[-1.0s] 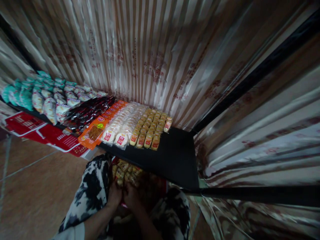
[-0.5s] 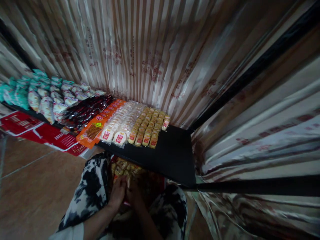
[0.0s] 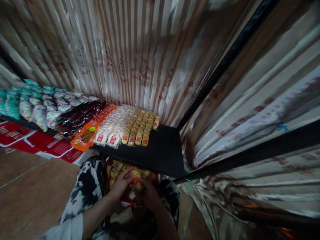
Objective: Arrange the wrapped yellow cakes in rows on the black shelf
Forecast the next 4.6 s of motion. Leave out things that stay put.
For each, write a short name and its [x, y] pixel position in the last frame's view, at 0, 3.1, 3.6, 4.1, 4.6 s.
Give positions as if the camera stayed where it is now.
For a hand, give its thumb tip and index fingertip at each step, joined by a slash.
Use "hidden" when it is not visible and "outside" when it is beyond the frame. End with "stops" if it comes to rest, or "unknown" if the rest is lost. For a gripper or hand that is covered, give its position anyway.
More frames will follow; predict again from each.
wrapped yellow cake: [135, 177] [157, 127] stops
left hand: [136, 176]/[134, 169] [159, 146]/[159, 140] [130, 179]/[132, 176] unknown
right hand: [140, 178]/[134, 181] [159, 140]/[160, 135] [132, 180]/[128, 173] [134, 180]/[130, 174] [132, 177]/[131, 172]

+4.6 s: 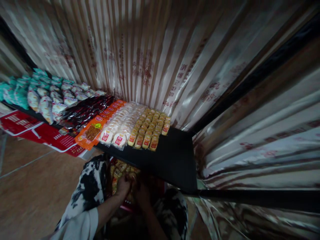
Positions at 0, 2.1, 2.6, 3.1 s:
right hand: [136, 183]/[135, 176] [169, 135]/[170, 132] [169, 135]/[169, 131] [168, 144]/[169, 141]

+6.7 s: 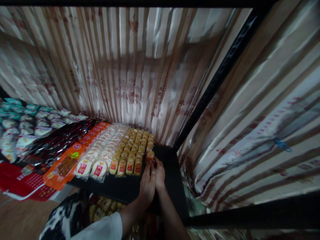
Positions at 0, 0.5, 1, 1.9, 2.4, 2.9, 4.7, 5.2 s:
wrapped yellow cake: hidden hidden hidden hidden hidden hidden [113, 218] [125, 213]
left hand: [153, 172]/[151, 163] [150, 167]/[148, 160] [149, 165]/[147, 159] [150, 164]/[147, 159] [150, 165]/[147, 160] [150, 174]/[150, 166] unknown
right hand: [152, 161]/[152, 157] [151, 157]/[153, 153] [149, 156]/[150, 150] [154, 144]/[150, 142] unknown

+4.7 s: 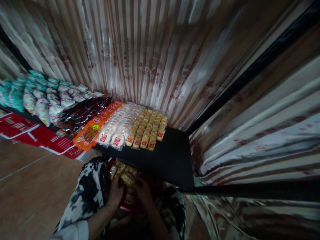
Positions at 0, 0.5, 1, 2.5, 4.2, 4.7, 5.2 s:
wrapped yellow cake: [127, 179] [139, 179] [152, 171] [161, 137] [159, 139] stops
wrapped yellow cake: hidden hidden hidden hidden hidden [121, 175] [132, 174]
right hand: [134, 184]/[133, 178] [147, 187]/[144, 184] unknown

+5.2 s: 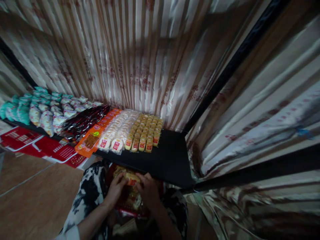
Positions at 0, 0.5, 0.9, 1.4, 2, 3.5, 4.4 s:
wrapped yellow cake: [132, 177] [145, 174] [154, 159] [157, 145] [156, 144] stops
right hand: [138, 183]/[135, 175] [150, 179]/[148, 172] [156, 164]/[156, 158] [159, 148]/[161, 146] [157, 147]/[158, 148] [140, 190]/[136, 188] [140, 180]/[138, 175]

